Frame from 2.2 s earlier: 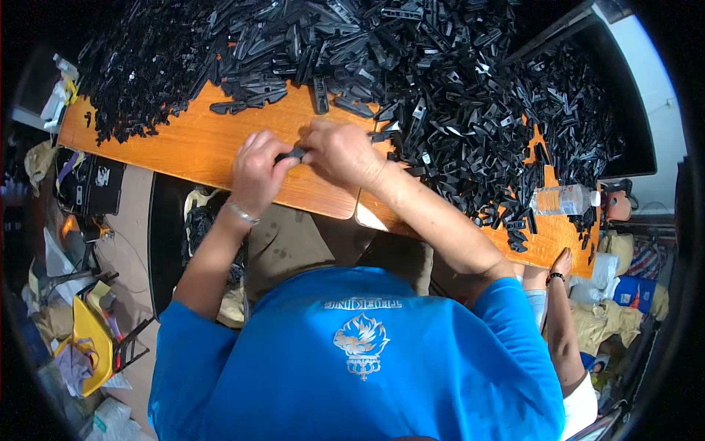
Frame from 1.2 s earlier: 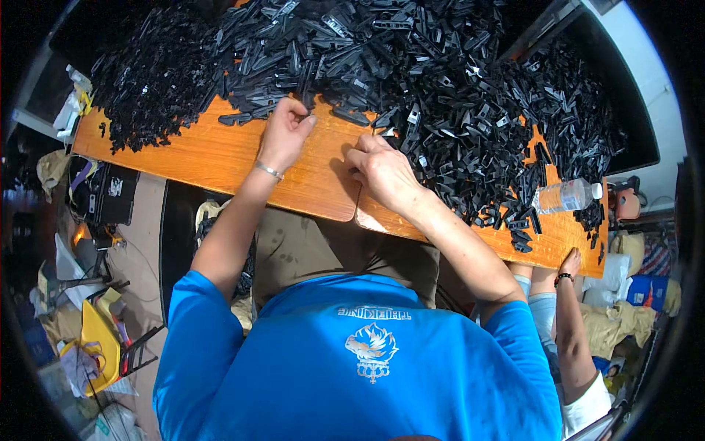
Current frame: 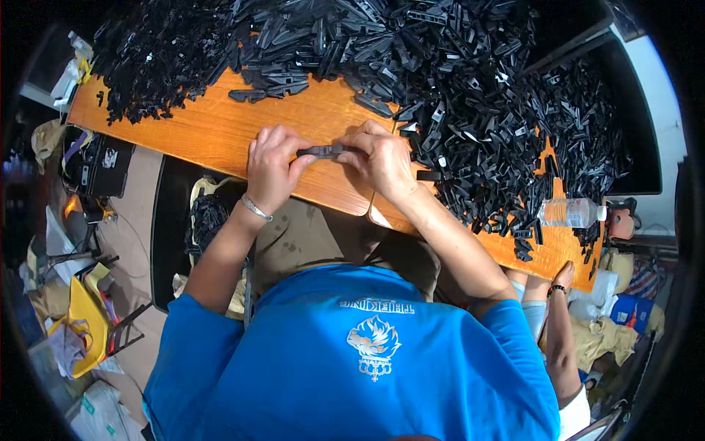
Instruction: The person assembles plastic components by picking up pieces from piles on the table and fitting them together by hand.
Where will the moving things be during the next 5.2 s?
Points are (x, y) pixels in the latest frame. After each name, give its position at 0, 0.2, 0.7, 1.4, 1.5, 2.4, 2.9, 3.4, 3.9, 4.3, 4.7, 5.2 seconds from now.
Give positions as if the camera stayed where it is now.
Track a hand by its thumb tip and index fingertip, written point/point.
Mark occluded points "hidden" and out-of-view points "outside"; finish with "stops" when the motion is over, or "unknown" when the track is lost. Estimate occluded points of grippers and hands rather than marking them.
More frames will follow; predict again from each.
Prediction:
small black plastic clip: (339, 148) (324, 146) hidden hidden hidden hidden hidden hidden hidden hidden hidden hidden
long black plastic piece: (372, 106) (372, 106) (372, 106) (356, 108) (346, 129) (339, 166) (339, 168) (332, 169) (328, 168) (329, 168) (331, 169) hidden
small black clip with metal insert: hidden hidden hidden (398, 116) (368, 130) (368, 133) (368, 133) (368, 133) (368, 133) (368, 133) (368, 133) hidden
small black plastic clip: hidden hidden hidden hidden hidden (397, 145) (395, 146) (395, 146) (395, 146) (395, 146) (395, 146) (371, 135)
small black plastic clip: hidden hidden hidden hidden hidden (402, 177) (368, 164) (368, 168) (352, 165) (349, 168) hidden hidden
left hand: (310, 158)/(306, 147) (313, 154)/(309, 144) (304, 137)/(315, 120) (359, 120)/(341, 117) (338, 135)/(325, 130) (324, 168)/(323, 157) (321, 170)/(322, 158) (318, 171)/(316, 159) (320, 172)/(318, 161) (321, 172)/(318, 162) (329, 172)/(325, 164) (223, 195)/(223, 177)
right hand: (342, 159)/(342, 142) (328, 156)/(325, 138) (403, 136)/(402, 129) (388, 138)/(389, 130) (388, 149)/(385, 137) (399, 154)/(402, 136) (364, 178)/(372, 158) (383, 175)/(372, 158) (355, 178)/(358, 160) (357, 175)/(360, 164) (345, 175)/(343, 161) (371, 149)/(379, 133)

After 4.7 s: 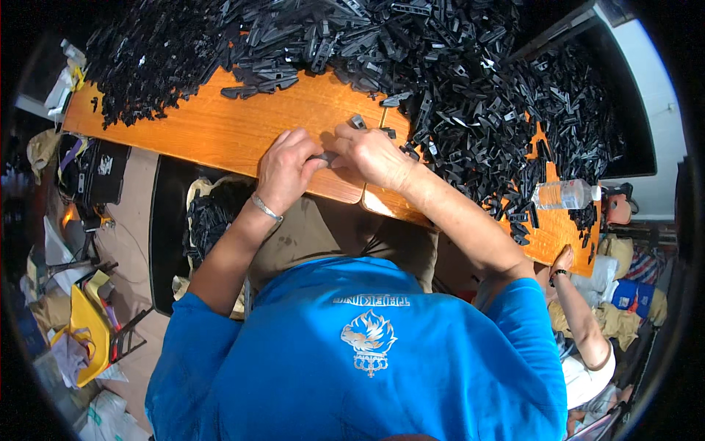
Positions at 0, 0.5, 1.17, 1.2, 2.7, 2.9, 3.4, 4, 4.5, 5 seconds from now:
small black plastic clip: (388, 133) (361, 123) (329, 143) (329, 144) hidden hidden hidden hidden hidden hidden
long black plastic piece: hidden hidden hidden hidden hidden hidden (291, 86) (288, 142) (287, 144) (247, 177)
small black plastic clip: hidden hidden hidden hidden hidden hidden (340, 146) (321, 135) (312, 140) hidden
left hand: (322, 162)/(317, 154) (218, 189)/(218, 171) (286, 140)/(290, 124) (297, 148)/(301, 132) (211, 193)/(217, 172) (252, 126)/(252, 104) (282, 102)/(277, 91) (293, 151)/(291, 131) (284, 152)/(278, 140) (228, 180)/(233, 162)
right hand: (337, 165)/(335, 151) (362, 138)/(369, 122) (336, 152)/(338, 139) (334, 152)/(336, 139) (360, 150)/(350, 140) (388, 141)/(375, 124) (338, 153)/(336, 137) (324, 147)/(322, 129) (318, 152)/(316, 135) (329, 168)/(324, 155)

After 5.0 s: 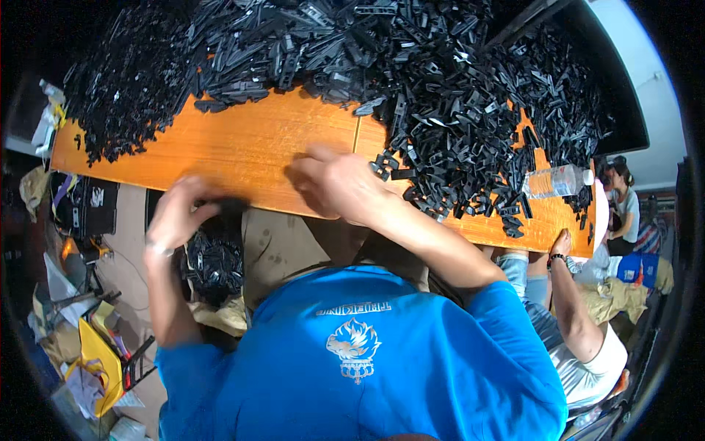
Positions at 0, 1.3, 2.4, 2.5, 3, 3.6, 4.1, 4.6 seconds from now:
long black plastic piece: hidden (296, 128) (290, 154) (276, 173) hidden hidden hidden hidden
long black plastic piece: hidden hidden hidden hidden hidden (304, 115) (258, 159) (280, 180)
long black plastic piece: hidden hidden hidden hidden hidden (311, 156) (299, 173) (297, 137)
left hand: (211, 210)/(213, 192) (293, 142)/(293, 131) (288, 159)/(282, 150) (262, 177)/(261, 169) (335, 100)/(348, 79) (307, 120)/(307, 108) (256, 172)/(250, 163) (267, 177)/(273, 161)
right hand: (307, 187)/(300, 175) (345, 182)/(345, 178) (310, 158)/(305, 148) (298, 181)/(290, 169) (387, 174)/(380, 162) (355, 165)/(352, 157) (323, 214)/(313, 198) (333, 169)/(322, 156)

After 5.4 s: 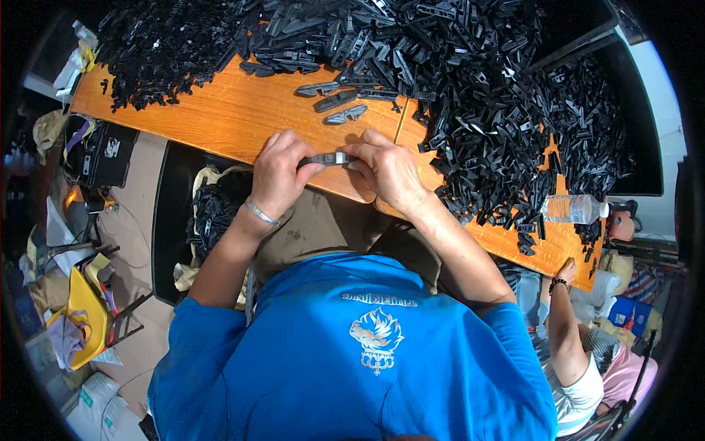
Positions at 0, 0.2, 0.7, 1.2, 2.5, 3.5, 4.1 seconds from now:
long black plastic piece: (346, 115) (346, 115) (346, 115) (351, 115) (333, 146) hidden hidden
left hand: (317, 168)/(310, 156) (316, 162)/(309, 151) (229, 173)/(234, 152) (339, 126)/(342, 110) (330, 154)/(326, 144) (434, 130)/(419, 124) (441, 129)/(432, 111)
right hand: (355, 167)/(347, 151) (335, 155)/(325, 145) (429, 150)/(420, 134) (416, 144)/(418, 131) (355, 155)/(348, 144) (410, 175)/(404, 160) (409, 181)/(407, 168)

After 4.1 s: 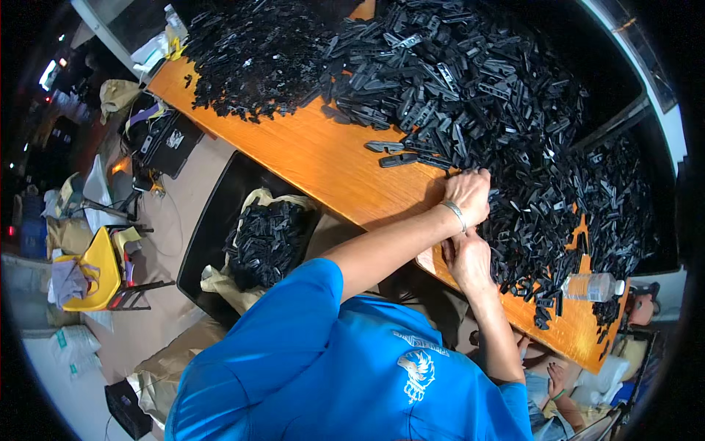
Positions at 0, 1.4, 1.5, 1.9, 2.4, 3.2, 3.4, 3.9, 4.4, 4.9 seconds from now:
long black plastic piece: (398, 160) (398, 160) (398, 160) (398, 160) (398, 160) (398, 160) (398, 160) (402, 160) (398, 200) (390, 199)
long black plastic piece: hidden hidden hidden (406, 200) (403, 207) (390, 210) hidden hidden hidden hidden
small black plastic clip: hidden (446, 234) (445, 234) (432, 220) (428, 212) hidden hidden hidden hidden hidden
small black plastic clip: hidden hidden hidden hidden hidden hidden hidden (462, 182) (420, 211) (413, 204)
left hand: (483, 201)/(478, 184) (437, 188)/(434, 183) (430, 185)/(426, 181) (400, 183)/(409, 178) (392, 211)/(395, 200) (374, 211)/(376, 202) (291, 208)/(299, 194) (391, 167)/(393, 153) (390, 192)/(400, 179) (384, 207)/(385, 191)
right hand: (447, 244)/(448, 232) (447, 241)/(445, 223) (446, 241)/(445, 222) (430, 229)/(437, 217) (428, 224)/(433, 208) (400, 221)/(398, 209) (423, 224)/(422, 211) (462, 205)/(461, 194) (419, 218)/(425, 210) (413, 213)/(414, 196)

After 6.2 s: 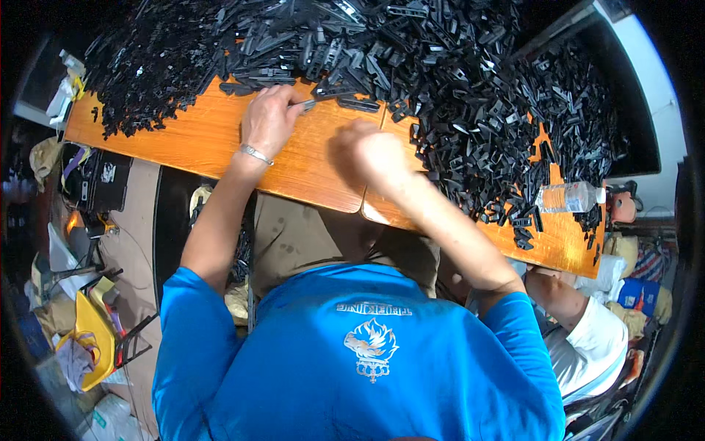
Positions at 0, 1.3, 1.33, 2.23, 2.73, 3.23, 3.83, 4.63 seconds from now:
long black plastic piece: (304, 106) (315, 143) (315, 147) (307, 157) hidden hidden hidden hidden
long black plastic piece: (358, 105) (358, 105) (358, 105) (358, 105) (365, 105) (351, 125) (333, 153) hidden
small black plastic clip: hidden (392, 122) (392, 122) (392, 122) hidden hidden (359, 156) hidden
left hand: (297, 107)/(293, 100) (306, 156)/(304, 141) (306, 156)/(302, 144) (300, 165)/(295, 155) (356, 113)/(359, 98) (342, 151)/(347, 141) (331, 162)/(331, 145) (221, 199)/(226, 184)
right hand: (345, 156)/(342, 149) (354, 163)/(356, 151) (355, 163)/(358, 151) (333, 165)/(317, 151) (397, 137)/(388, 126) (382, 164)/(370, 150) (363, 167)/(358, 149) (407, 212)/(389, 190)

